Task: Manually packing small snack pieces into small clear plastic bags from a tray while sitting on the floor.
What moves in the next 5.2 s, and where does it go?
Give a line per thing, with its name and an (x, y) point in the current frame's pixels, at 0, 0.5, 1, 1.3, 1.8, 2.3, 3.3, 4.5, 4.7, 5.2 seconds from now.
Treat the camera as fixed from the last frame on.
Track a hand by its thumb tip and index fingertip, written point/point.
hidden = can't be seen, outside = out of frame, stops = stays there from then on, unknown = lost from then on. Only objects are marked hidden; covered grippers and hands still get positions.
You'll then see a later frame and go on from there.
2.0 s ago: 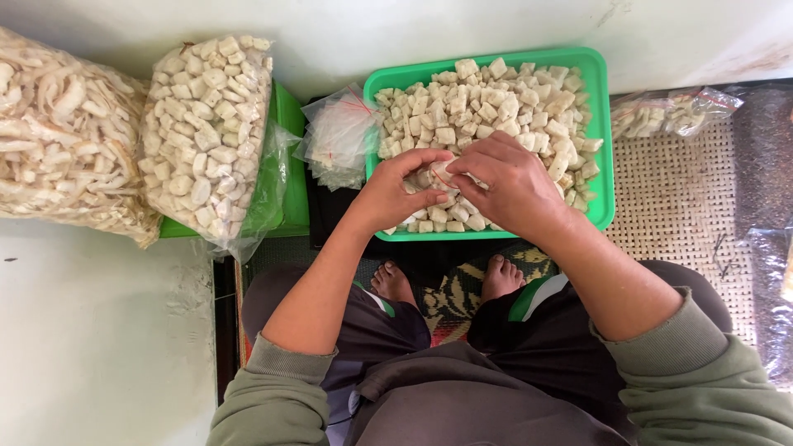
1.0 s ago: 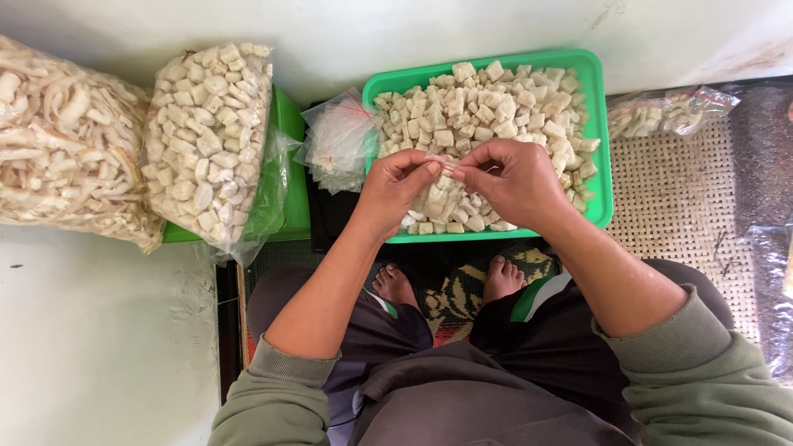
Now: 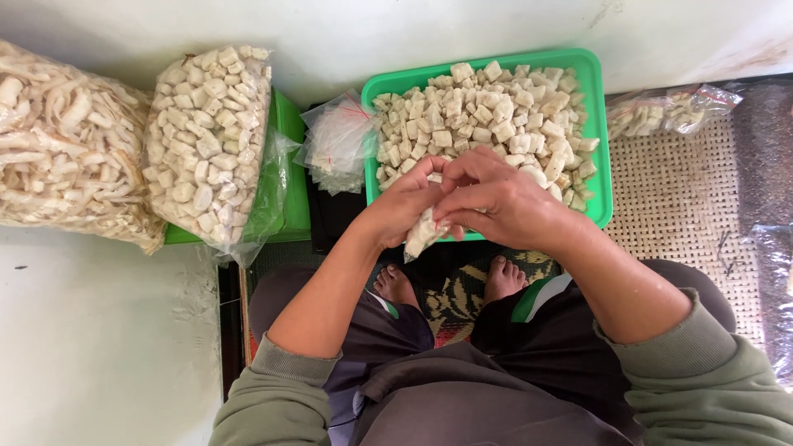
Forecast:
small clear bag filled with snacks: (425, 227) (445, 206) (447, 196) (445, 199) (444, 202) (460, 187) (452, 130) (455, 130) hidden hidden
left hand: (449, 189)/(454, 170) (441, 181)/(443, 177) (450, 186)/(449, 163) (450, 184)/(449, 167) (446, 179)/(442, 175) (442, 173)/(447, 154) (228, 275)/(224, 253) (253, 262)/(254, 245) (346, 238)/(349, 226) (435, 209)/(429, 207)
right hand: (442, 221)/(439, 217) (458, 181)/(459, 176) (470, 180)/(472, 181) (469, 184)/(470, 186) (460, 195)/(462, 184) (487, 174)/(487, 172) (472, 128)/(466, 129) (484, 116)/(483, 103) (525, 109)/(523, 91) (415, 106)/(416, 105)

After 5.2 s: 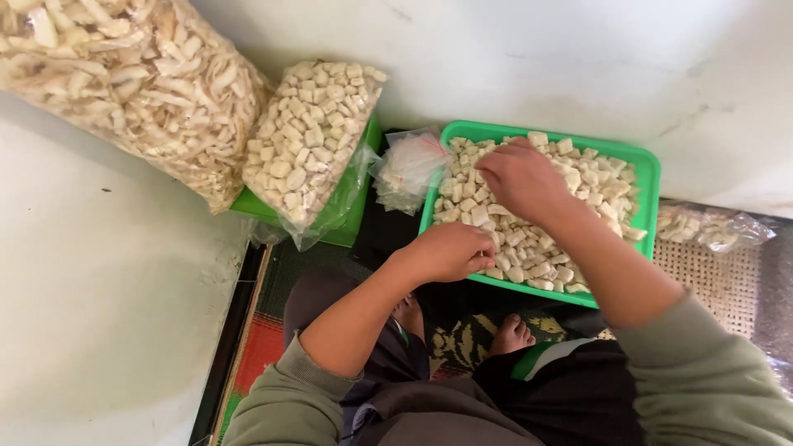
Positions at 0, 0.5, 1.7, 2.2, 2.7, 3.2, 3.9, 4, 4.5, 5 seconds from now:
small clear zip bag with red strip: hidden hidden (435, 108) (519, 172) (557, 207) (565, 206) (548, 218) (547, 217) (535, 209) (556, 237)
left hand: (491, 265)/(483, 261) (450, 214)/(448, 183) (445, 217)/(438, 188) (524, 210)/(513, 191) (564, 235)/(557, 221) (564, 233)/(559, 219) (530, 224)/(529, 224) (528, 227)/(526, 228) (540, 240)/(535, 242) (568, 257)/(585, 212)
right hand: (483, 173)/(483, 171) (450, 172)/(442, 164) (458, 128)/(457, 124) (551, 195)/(547, 179) (558, 221)/(566, 200) (565, 227)/(568, 207) (573, 223)/(581, 219) (572, 224)/(565, 225) (555, 232)/(540, 240) (534, 237)/(536, 232)

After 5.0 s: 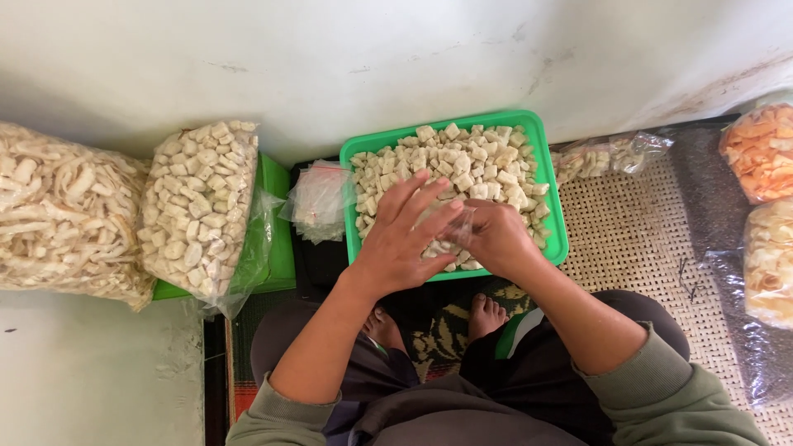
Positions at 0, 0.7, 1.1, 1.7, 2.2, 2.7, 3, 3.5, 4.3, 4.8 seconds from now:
small clear zip bag with red strip: (454, 225) (435, 240) (417, 219) (395, 209) (405, 213) (417, 207) (423, 214) stops
pale square snack piece: hidden hidden hidden (479, 192) (480, 196) (474, 193) (440, 210) (434, 217) (428, 216) (426, 220)
left hand: (460, 245)/(461, 200) (445, 253)/(438, 220) (431, 238)/(412, 203) (417, 224)/(393, 191) (426, 228)/(403, 193) (433, 223)/(413, 188) (439, 226)/(427, 192) (439, 243)/(422, 185) (416, 210)/(426, 203) (416, 212)/(425, 204)
right hand: (441, 228)/(444, 223) (451, 244)/(455, 249) (519, 184)/(511, 174) (488, 196)/(481, 188) (487, 205)/(486, 191) (483, 206)/(483, 187) (448, 225)/(451, 208) (449, 223)/(446, 211) (444, 217)/(445, 206) (446, 224)/(445, 215)

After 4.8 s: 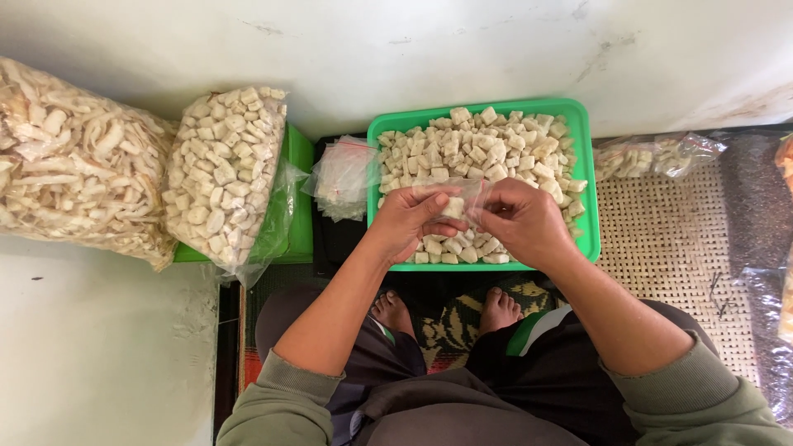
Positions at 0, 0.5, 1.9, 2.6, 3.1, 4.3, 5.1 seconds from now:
small clear zip bag with red strip: (447, 201) (447, 206) (452, 203) (424, 173) (425, 172) (427, 173) (438, 179)
pale square snack piece: (455, 207) (439, 220) hidden hidden hidden hidden hidden
left hand: (445, 198)/(454, 191) (445, 199)/(455, 197) (438, 207)/(445, 191) (409, 184)/(409, 166) (413, 183)/(412, 164) (414, 183)/(413, 166) (427, 188)/(425, 172)
right hand: (477, 213)/(476, 203) (484, 218)/(452, 208) (492, 216)/(463, 196) (531, 171)/(525, 159) (506, 185)/(501, 168) (508, 191)/(495, 183) (496, 190)/(502, 170)

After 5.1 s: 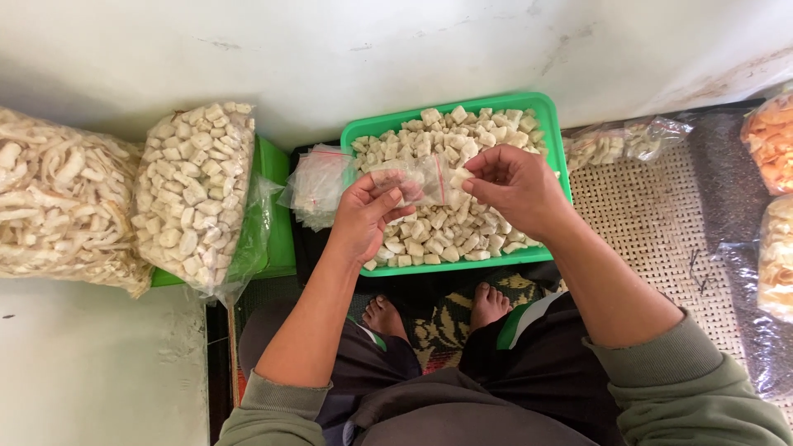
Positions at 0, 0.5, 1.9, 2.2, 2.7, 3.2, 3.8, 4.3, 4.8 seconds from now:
small clear zip bag with red strip: (410, 182) (427, 191) (432, 200) (432, 199) (438, 198) (440, 201) (446, 201) (442, 201) (403, 178)
pale square snack piece: hidden hidden hidden hidden (420, 208) (420, 209) (421, 213) (419, 212) (386, 195)
pale square snack piece: (460, 178) (452, 192) (434, 197) (433, 195) (436, 193) (430, 193) (419, 192) (414, 192) (374, 177)
left hand: (400, 192)/(397, 177) (417, 200)/(414, 182) (425, 208)/(425, 184) (426, 210)/(427, 184) (434, 213)/(429, 187) (436, 214)/(430, 188) (416, 200)/(420, 184) (417, 197)/(420, 183) (374, 182)/(372, 174)
right hand: (467, 189)/(471, 169) (461, 203)/(462, 186) (444, 209)/(449, 197) (444, 209)/(450, 193) (451, 203)/(457, 195) (447, 202)/(446, 189) (461, 204)/(440, 190) (462, 208)/(434, 193) (504, 158)/(499, 145)

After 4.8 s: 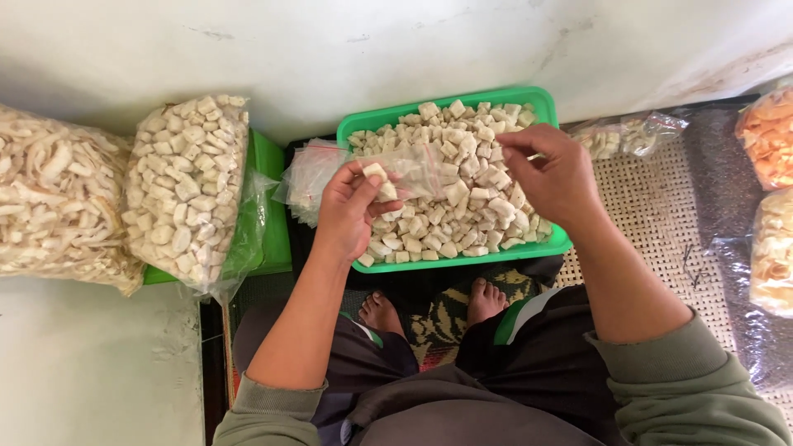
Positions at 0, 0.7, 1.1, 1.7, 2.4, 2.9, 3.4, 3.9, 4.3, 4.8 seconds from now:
small clear zip bag with red strip: (404, 173) (387, 163) (391, 163) (403, 165) (388, 158) (400, 157) (395, 157) (384, 157) stops
pale square snack piece: (387, 191) (371, 185) (377, 184) (389, 181) (373, 176) (383, 176) (378, 176) (367, 177) (366, 178) (373, 180)
pale square snack piece: (374, 172) (356, 167) (363, 165) (377, 165) (359, 160) (369, 158) (365, 160) (354, 161) (353, 161) (359, 165)
pale square snack piece: hidden hidden hidden (512, 130) (502, 128) (510, 138) (485, 145) hidden hidden hidden
left hand: (375, 177)/(373, 169) (358, 169)/(354, 164) (366, 168)/(362, 162) (378, 170)/(373, 163) (362, 164)/(355, 158) (370, 163)/(364, 156) (368, 164)/(362, 157) (356, 165)/(351, 158) (355, 164)/(351, 159) (361, 168)/(357, 159)
right hand: (507, 154)/(502, 140) (535, 143)/(530, 139) (523, 146)/(519, 143) (510, 138)/(509, 124) (513, 143)/(508, 122) (521, 147)/(518, 126) (475, 148)/(470, 132) (490, 145)/(488, 131) (463, 140)/(455, 121) (468, 130)/(470, 114)

